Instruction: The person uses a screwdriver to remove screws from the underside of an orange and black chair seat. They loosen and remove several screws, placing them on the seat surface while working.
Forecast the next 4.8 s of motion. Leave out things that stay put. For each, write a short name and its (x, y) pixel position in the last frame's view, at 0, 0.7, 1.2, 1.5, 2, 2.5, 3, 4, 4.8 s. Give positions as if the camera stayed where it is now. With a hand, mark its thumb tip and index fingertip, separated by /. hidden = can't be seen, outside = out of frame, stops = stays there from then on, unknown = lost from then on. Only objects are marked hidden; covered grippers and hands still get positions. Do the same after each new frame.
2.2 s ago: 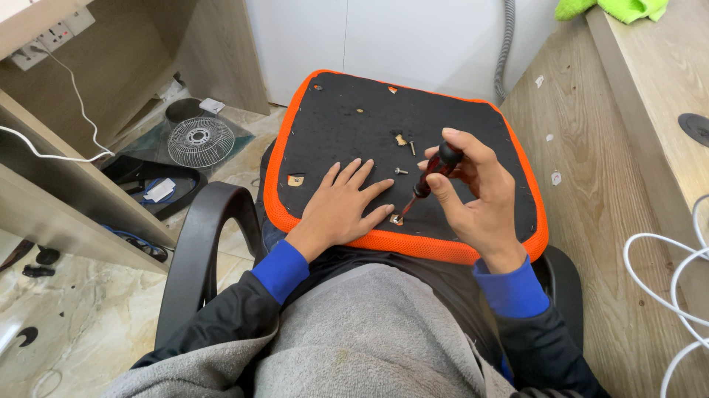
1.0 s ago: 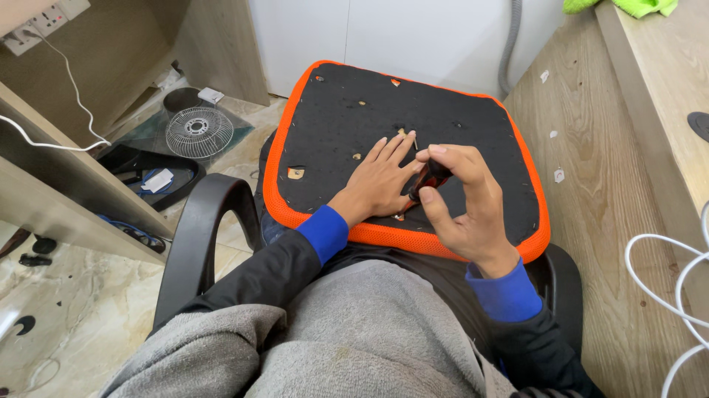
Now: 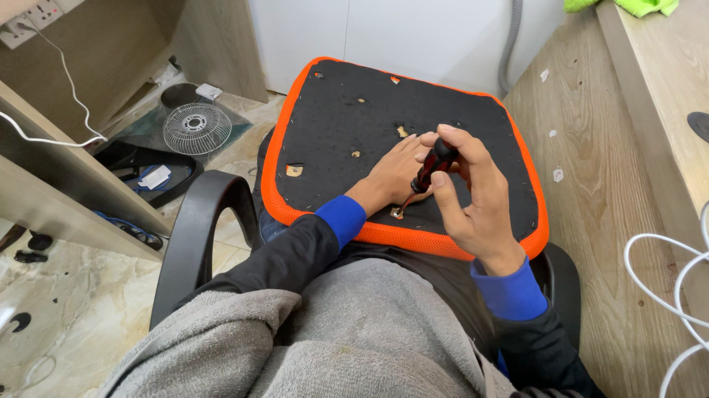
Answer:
red and black screwdriver: (430, 171) (434, 169) (427, 170) (430, 169) (424, 168) (413, 176) (417, 168) stops
left hand: (434, 184)/(441, 163) (396, 207)/(405, 181) (398, 226)/(401, 196) (399, 222)/(403, 196) (396, 222)/(404, 194) (396, 224)/(403, 197) (396, 223)/(400, 198) (394, 254)/(401, 190) (358, 194)/(356, 168)
right hand: (435, 176)/(443, 136) (426, 168)/(450, 126) (415, 171)/(441, 132) (423, 169)/(452, 128) (436, 170)/(447, 134) (421, 182)/(434, 142) (405, 173)/(434, 134) (416, 168)/(438, 123) (426, 171)/(441, 125)

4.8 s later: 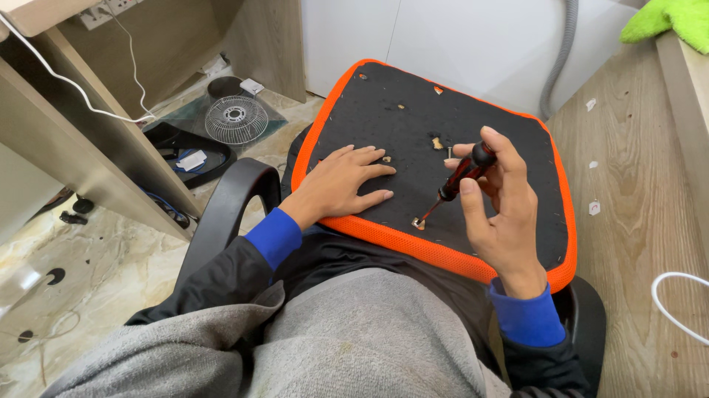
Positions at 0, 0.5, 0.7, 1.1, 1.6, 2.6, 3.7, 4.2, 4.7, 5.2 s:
red and black screwdriver: (461, 177) (460, 175) (463, 180) (464, 181) (465, 180) (470, 171) (489, 182) (482, 169) (482, 172) (485, 176)
right hand: (464, 180)/(486, 135) (463, 175)/(484, 132) (467, 174)/(486, 134) (453, 177)/(485, 134) (457, 177)/(488, 139) (532, 150)/(479, 145) (556, 161)/(496, 164) (542, 150)/(496, 142) (547, 148)/(497, 144) (550, 150)/(493, 152)

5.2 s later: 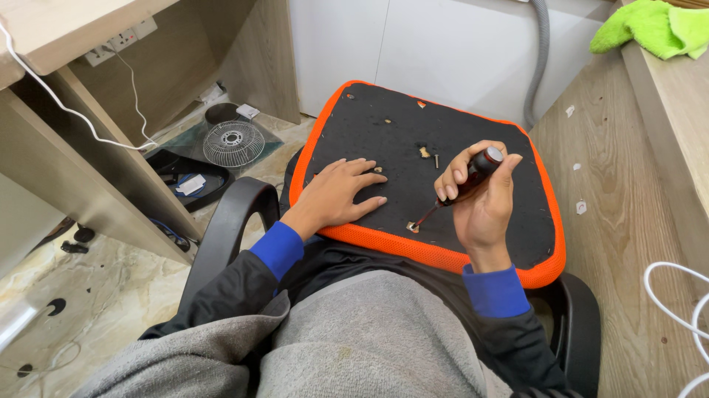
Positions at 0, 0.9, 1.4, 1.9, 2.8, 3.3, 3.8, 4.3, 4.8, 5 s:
red and black screwdriver: (468, 180) (466, 180) (462, 181) (456, 180) (454, 186) (454, 186) (456, 183) (453, 189) (455, 187) (457, 182)
right hand: (524, 154)/(474, 158) (522, 164)/(478, 154) (502, 170)/(479, 157) (506, 162)/(461, 160) (508, 159)/(451, 170) (503, 172)/(459, 166) (507, 168)/(460, 165) (511, 165)/(453, 171) (508, 173)/(458, 168) (459, 171)/(478, 150)

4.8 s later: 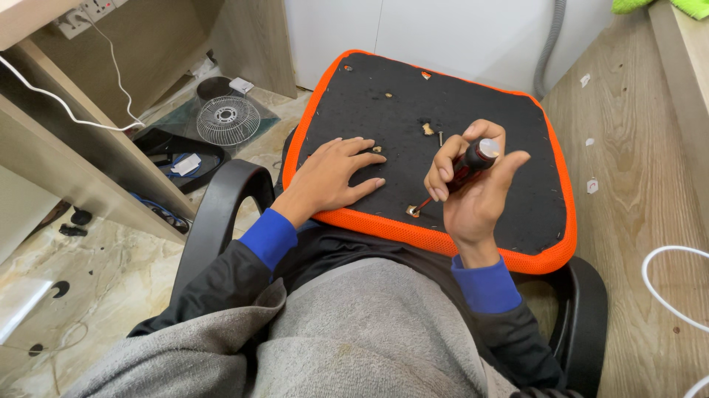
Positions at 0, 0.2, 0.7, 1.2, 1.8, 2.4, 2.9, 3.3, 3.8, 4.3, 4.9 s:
red and black screwdriver: (461, 170) (462, 165) (461, 165) (453, 151) (455, 160) (455, 163) (458, 157) (454, 160) (452, 160) (451, 163) (454, 157)
right hand: (520, 154)/(464, 149) (465, 152)/(486, 129) (463, 139)/(477, 112) (445, 144)/(470, 103) (472, 146)/(478, 108) (480, 152)/(477, 117) (479, 148)/(483, 108) (477, 153)/(477, 118) (468, 151)/(472, 121) (463, 154)/(470, 122) (453, 150)/(474, 113)

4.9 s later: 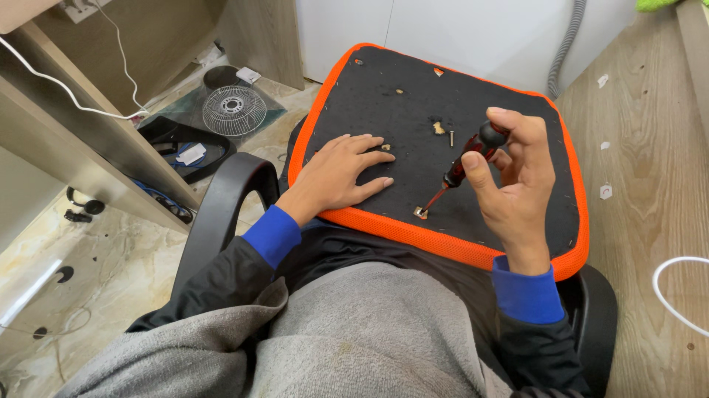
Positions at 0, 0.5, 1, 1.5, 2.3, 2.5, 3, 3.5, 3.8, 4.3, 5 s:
red and black screwdriver: (468, 161) (465, 163) (461, 163) (468, 162) (472, 165) (475, 162) (475, 164) (465, 183) (464, 179) (476, 176) (478, 179)
right hand: (468, 154)/(491, 116) (475, 155)/(491, 121) (475, 155)/(489, 118) (493, 158)/(495, 124) (484, 153)/(502, 119) (504, 151)/(506, 119) (493, 167)/(510, 125) (484, 181)/(491, 155) (483, 178)/(497, 145) (499, 177)/(513, 145) (495, 177)/(516, 147)

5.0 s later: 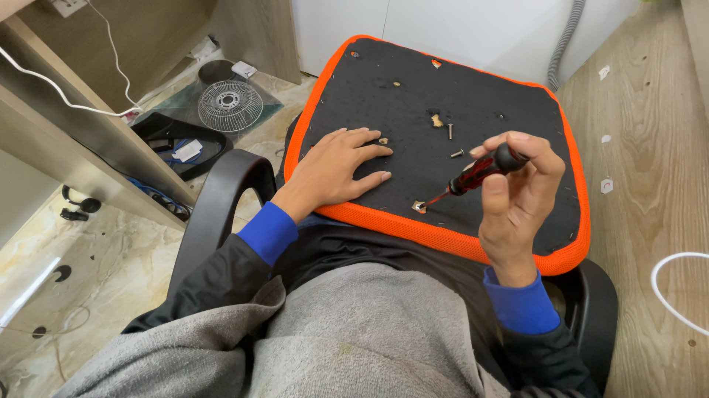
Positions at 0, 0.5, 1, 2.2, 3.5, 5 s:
right hand: (493, 173)/(514, 142) (476, 181)/(512, 148) (481, 176)/(513, 145) (496, 168)/(513, 132) (480, 162)/(508, 121) (492, 179)/(503, 144)

